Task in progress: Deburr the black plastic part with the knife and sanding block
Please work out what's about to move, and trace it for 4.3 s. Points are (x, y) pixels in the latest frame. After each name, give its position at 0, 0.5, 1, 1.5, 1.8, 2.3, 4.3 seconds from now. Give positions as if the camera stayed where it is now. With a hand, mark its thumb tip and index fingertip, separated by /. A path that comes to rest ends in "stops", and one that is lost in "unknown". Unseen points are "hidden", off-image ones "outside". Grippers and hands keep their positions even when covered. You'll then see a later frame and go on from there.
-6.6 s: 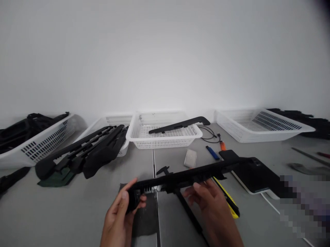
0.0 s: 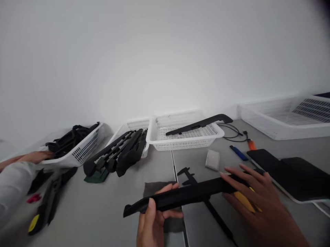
long black plastic part: (193, 193) (162, 181) (165, 174) (219, 173) (245, 175) (266, 180) (170, 169)
yellow and black utility knife: (252, 189) (252, 189) (252, 189) (252, 189) hidden hidden (225, 231)
left hand: (150, 193)/(167, 186) (134, 183)/(145, 181) (135, 183)/(143, 179) (157, 187)/(167, 179) (161, 192)/(173, 181) (196, 211)/(193, 197) (156, 192)/(179, 184)
right hand: (224, 192)/(217, 174) (266, 176)/(261, 168) (239, 183)/(238, 174) (229, 181)/(220, 173) (249, 183)/(250, 181) (262, 183)/(271, 192) (226, 239)/(225, 224)

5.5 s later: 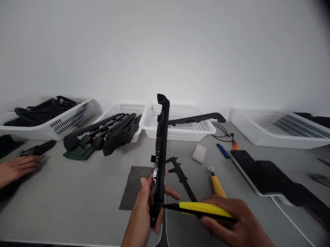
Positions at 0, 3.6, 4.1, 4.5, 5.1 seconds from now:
long black plastic part: (161, 159) hidden (174, 168) (172, 171) (172, 177)
yellow and black utility knife: (202, 210) (210, 185) (205, 188) (206, 184) (209, 182)
right hand: (199, 213)/(201, 203) (208, 186)/(205, 178) (201, 190)/(198, 182) (203, 185)/(200, 179) (205, 184)/(202, 178)

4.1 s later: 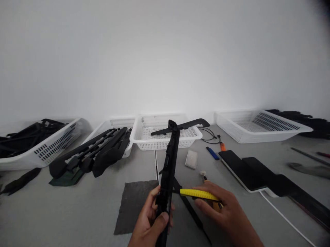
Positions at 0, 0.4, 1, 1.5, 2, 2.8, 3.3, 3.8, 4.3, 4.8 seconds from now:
long black plastic part: (168, 180) (166, 183) (167, 189) (165, 199) (160, 197) (159, 199) (160, 196) (161, 194) (165, 201) (163, 201)
yellow and black utility knife: (199, 195) (200, 191) (202, 188) (192, 205) (189, 199) (192, 204) (191, 206) (195, 196) (194, 193) (197, 198)
left hand: (168, 208)/(164, 186) (169, 208)/(165, 189) (167, 197)/(169, 201) (163, 196)/(164, 188) (157, 194)/(153, 181) (157, 199)/(154, 184) (157, 197)/(155, 188) (162, 204)/(157, 190) (165, 202)/(160, 182) (164, 206)/(157, 181)
right hand: (195, 198)/(192, 190) (197, 193)/(194, 187) (198, 191)/(196, 186) (193, 211)/(188, 206) (180, 200)/(174, 191) (184, 204)/(179, 194) (184, 207)/(180, 198) (186, 193)/(180, 188) (187, 190)/(182, 189) (187, 196)/(183, 191)

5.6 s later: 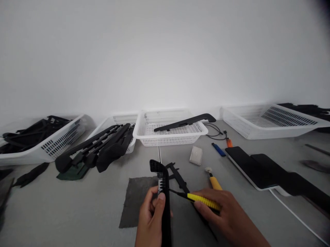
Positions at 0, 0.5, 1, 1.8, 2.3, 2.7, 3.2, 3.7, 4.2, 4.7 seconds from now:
long black plastic part: (166, 213) (167, 213) (167, 215) (165, 217) (165, 218) (169, 217) (172, 220) (171, 221) (172, 222) (172, 224)
yellow and black utility knife: (203, 201) (204, 193) (194, 201) (176, 212) (177, 211) (189, 204) (199, 207) (203, 206) (203, 206) (205, 203)
left hand: (164, 189)/(167, 193) (166, 191)/(167, 194) (164, 192)/(162, 185) (157, 192)/(154, 184) (159, 193)/(157, 185) (167, 194)/(165, 189) (171, 191)/(172, 196) (171, 192)/(171, 197) (173, 193)/(174, 199) (173, 194)/(173, 199)
right hand: (192, 199)/(189, 195) (194, 192)/(189, 189) (186, 200)/(181, 194) (173, 219)/(162, 194) (171, 206)/(164, 204) (181, 199)/(174, 196) (190, 202)/(182, 195) (192, 200)/(184, 192) (193, 201)/(185, 194) (193, 197)/(185, 191)

